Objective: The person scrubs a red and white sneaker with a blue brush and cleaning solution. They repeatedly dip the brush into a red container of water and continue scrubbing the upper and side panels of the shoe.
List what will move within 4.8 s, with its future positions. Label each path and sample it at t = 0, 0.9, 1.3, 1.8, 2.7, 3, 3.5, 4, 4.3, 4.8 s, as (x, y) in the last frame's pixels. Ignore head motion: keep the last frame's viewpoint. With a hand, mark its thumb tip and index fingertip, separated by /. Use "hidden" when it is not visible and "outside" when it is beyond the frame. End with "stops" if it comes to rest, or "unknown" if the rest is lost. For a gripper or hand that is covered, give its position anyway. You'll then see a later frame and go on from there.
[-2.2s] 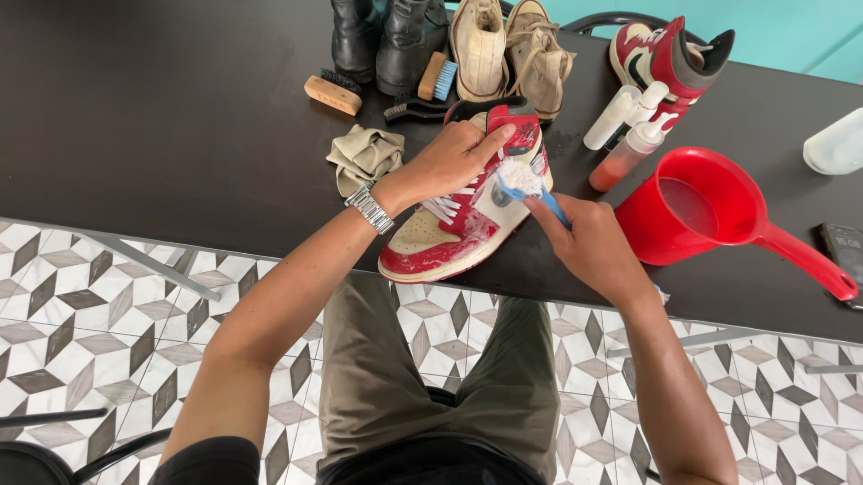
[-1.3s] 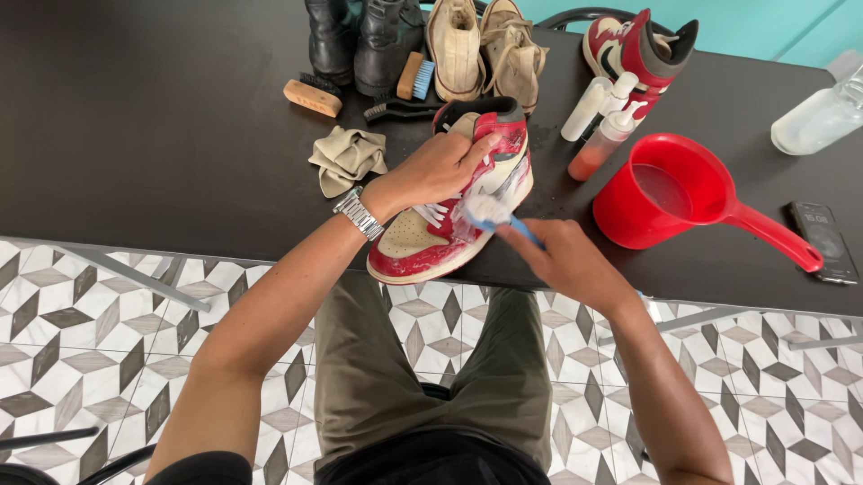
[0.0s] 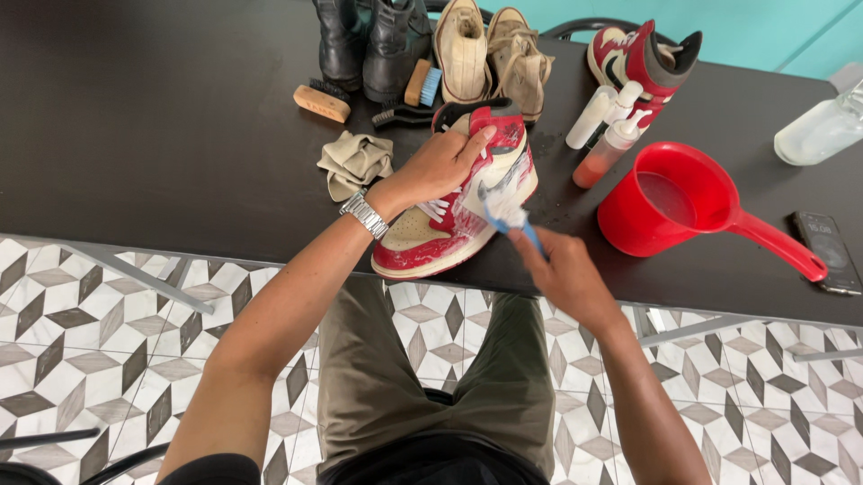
blue brush with white bristles: (530, 236) (515, 243) (537, 222) (541, 216) (528, 227) (521, 235) (532, 217) (545, 211) (537, 225) (545, 217)
right hand: (512, 244)/(529, 274) (504, 238)/(519, 266) (511, 229)/(522, 258) (520, 224)/(528, 251) (515, 226)/(523, 256) (515, 226)/(525, 257) (516, 214)/(529, 250) (521, 216)/(536, 250) (520, 223)/(531, 257) (522, 226)/(532, 257)

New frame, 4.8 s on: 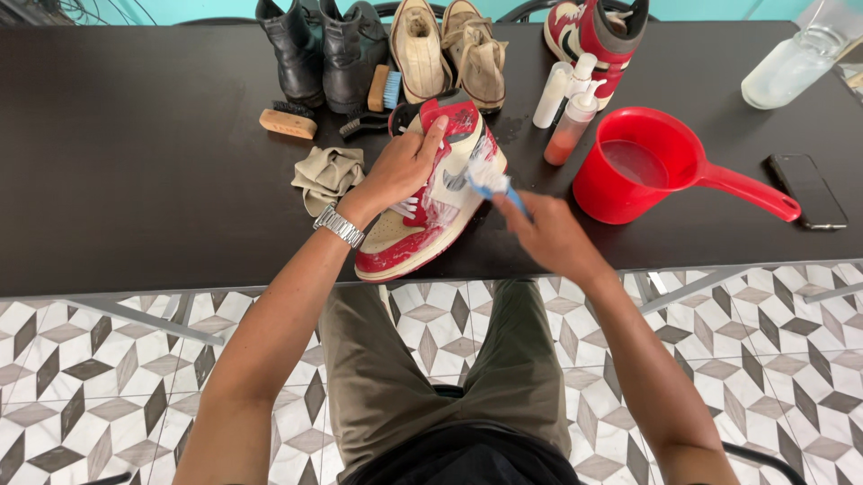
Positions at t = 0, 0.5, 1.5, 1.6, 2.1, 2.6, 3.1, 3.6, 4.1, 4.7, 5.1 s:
red and white high-top sneaker: (434, 191) (434, 191) (432, 192) (432, 193) (436, 196) (438, 197) (440, 201) (436, 197) (438, 194) (460, 192) (465, 187)
blue brush with white bristles: (515, 201) (511, 220) (492, 223) (497, 220) (493, 241) (490, 238) (484, 250) (498, 254) (487, 255) (533, 272) (512, 273)
left hand: (446, 128)/(423, 181) (453, 133)/(422, 182) (451, 131)/(426, 180) (451, 132)/(430, 179) (451, 130)/(431, 179) (455, 131)/(430, 182) (472, 146)/(448, 187) (455, 135)/(437, 180) (455, 129)/(435, 174) (514, 164)/(483, 179) (457, 274)/(429, 227)
right hand: (494, 213)/(509, 241) (494, 223)/(510, 253) (481, 221)/(498, 250) (484, 223)/(502, 250) (484, 236)/(503, 261) (476, 234)/(502, 264) (469, 247)/(499, 272) (486, 249)/(507, 274) (475, 252)/(486, 275) (520, 269)/(523, 287) (509, 271)/(513, 300)

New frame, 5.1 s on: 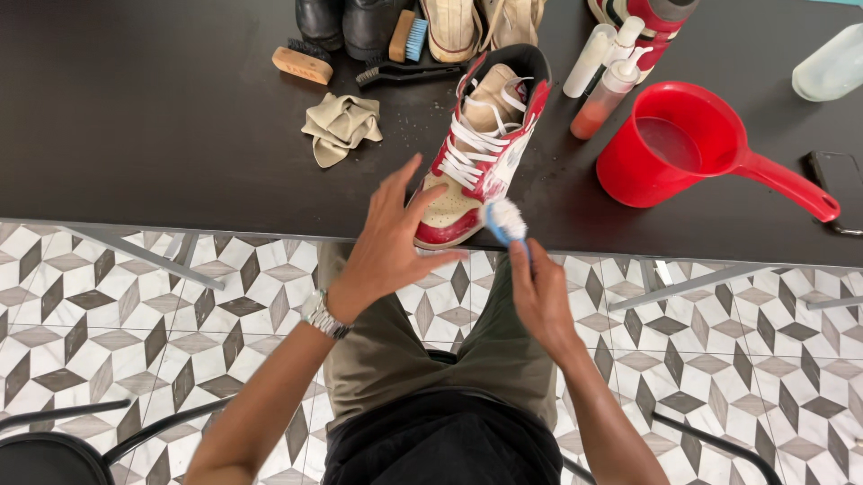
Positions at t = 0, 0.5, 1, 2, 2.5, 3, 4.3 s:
red and white high-top sneaker: (484, 151) (480, 147) (480, 146) (470, 140) stops
blue brush with white bristles: (520, 248) (517, 242) (507, 241) (487, 257) (472, 257) (456, 263) (496, 250)
left hand: (464, 243)/(441, 190) (458, 249)/(445, 188) (453, 249)/(443, 186) (447, 241)/(436, 175) stops
right hand: (518, 246)/(518, 276) (499, 248)/(501, 275) (494, 242)/(500, 276) (485, 250)/(492, 278) (465, 249)/(482, 278) (448, 258)/(467, 280) (494, 239)/(503, 275)

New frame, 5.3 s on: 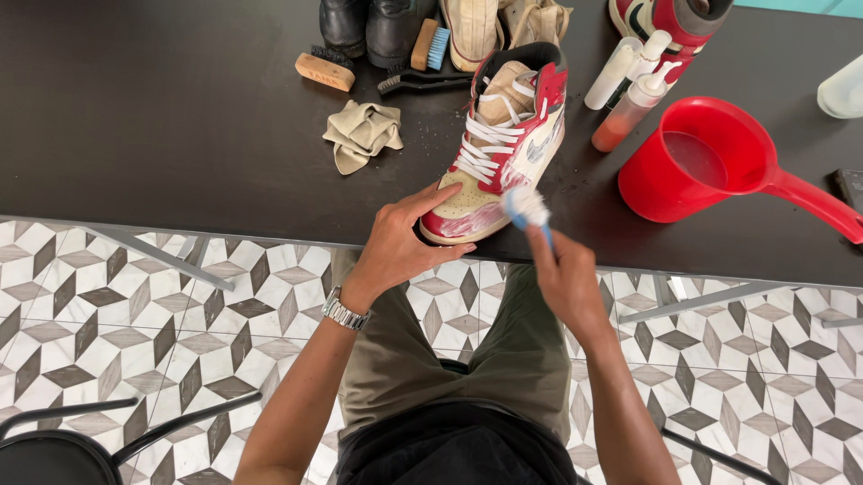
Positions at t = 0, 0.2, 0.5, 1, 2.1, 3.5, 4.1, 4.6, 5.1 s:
red and white high-top sneaker: (499, 148) (497, 148) (499, 145) (499, 147) (495, 161) (516, 163) (525, 173) (516, 174) (514, 174)
blue brush with white bristles: (545, 236) (523, 258) (506, 263) (493, 260) (568, 251) (607, 251) (598, 203) (571, 211) (583, 203)
left hand: (470, 249)/(462, 181) (470, 248)/(462, 181) (470, 247)/(462, 180) (468, 247)/(461, 180) (440, 252)/(426, 170) (596, 137)/(566, 131) (563, 137)/(546, 162) (548, 136)/(539, 161) (541, 136)/(540, 156)
right hand: (530, 237)/(537, 278) (519, 248)/(531, 285) (500, 260)/(511, 296) (481, 257)/(497, 291) (556, 244)/(553, 250) (592, 246)/(595, 258) (576, 201)/(583, 220) (565, 205)/(574, 223) (573, 200)/(575, 222)

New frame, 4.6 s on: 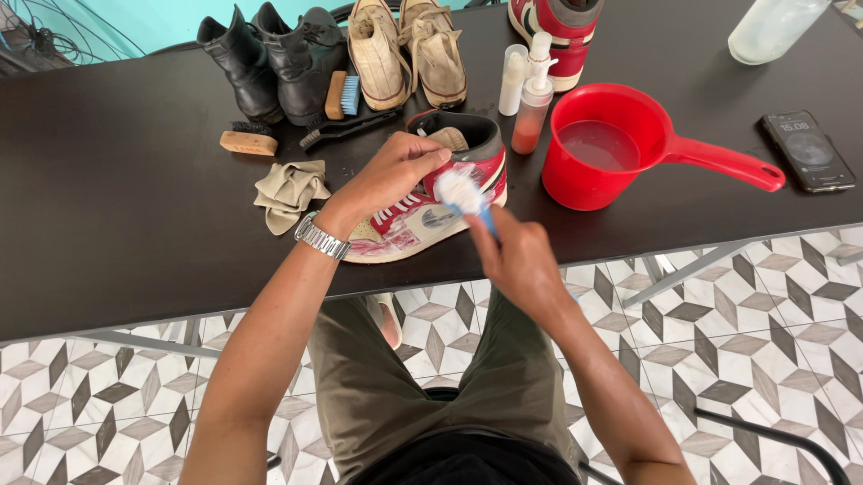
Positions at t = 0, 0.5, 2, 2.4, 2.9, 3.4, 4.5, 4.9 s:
blue brush with white bristles: (485, 220) (493, 210) (535, 248) (528, 225) (533, 223) (529, 224) (521, 227) (518, 235)
left hand: (443, 155)/(440, 180) (439, 157)/(443, 175) (489, 185)/(478, 187) (478, 173)/(478, 180) (475, 168)/(475, 177) stops
right hand: (476, 216)/(494, 230) (480, 210)/(492, 228) (521, 251)/(528, 267) (515, 228)/(512, 255) (516, 226)/(515, 256) (511, 228)/(509, 258) (502, 229)/(505, 259) (508, 231)/(507, 269)

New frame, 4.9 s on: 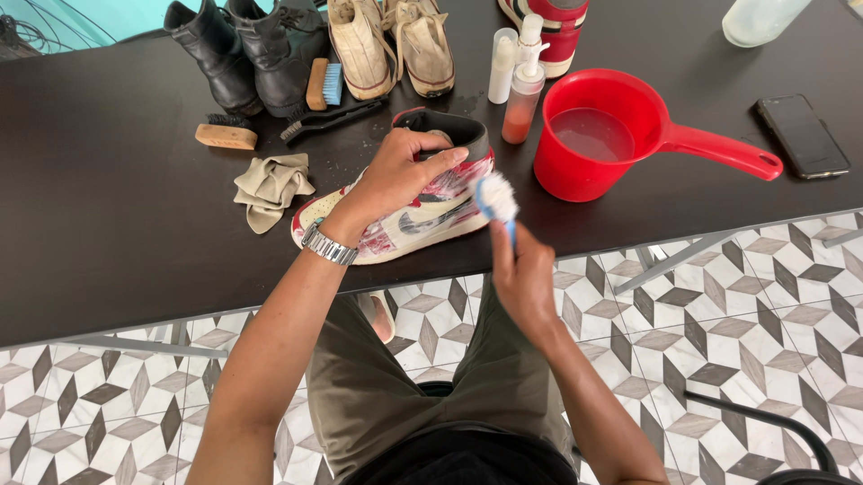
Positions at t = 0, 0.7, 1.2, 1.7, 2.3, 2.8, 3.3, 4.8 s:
red and white high-top sneaker: (405, 199) (406, 198) (398, 188) (418, 176) (418, 176) (418, 176) (391, 189) (412, 185)
blue brush with white bristles: (510, 229) (493, 225) (503, 208) (680, 109) (663, 124) (669, 115) (518, 204) (502, 214)
left hand: (462, 156)/(459, 168) (457, 148)/(455, 162) (455, 128)/(453, 143) (581, 109)/(581, 103) (572, 111)/(562, 122) (499, 107)/(496, 103) (431, 145)/(418, 169) (433, 112)/(410, 143)
right hand: (500, 225)/(499, 264) (488, 216)/(495, 253) (491, 205)/(505, 222) (657, 106)/(682, 115) (620, 121)/(646, 137) (641, 118)/(675, 134) (503, 199)/(515, 233) (499, 201)/(511, 239)

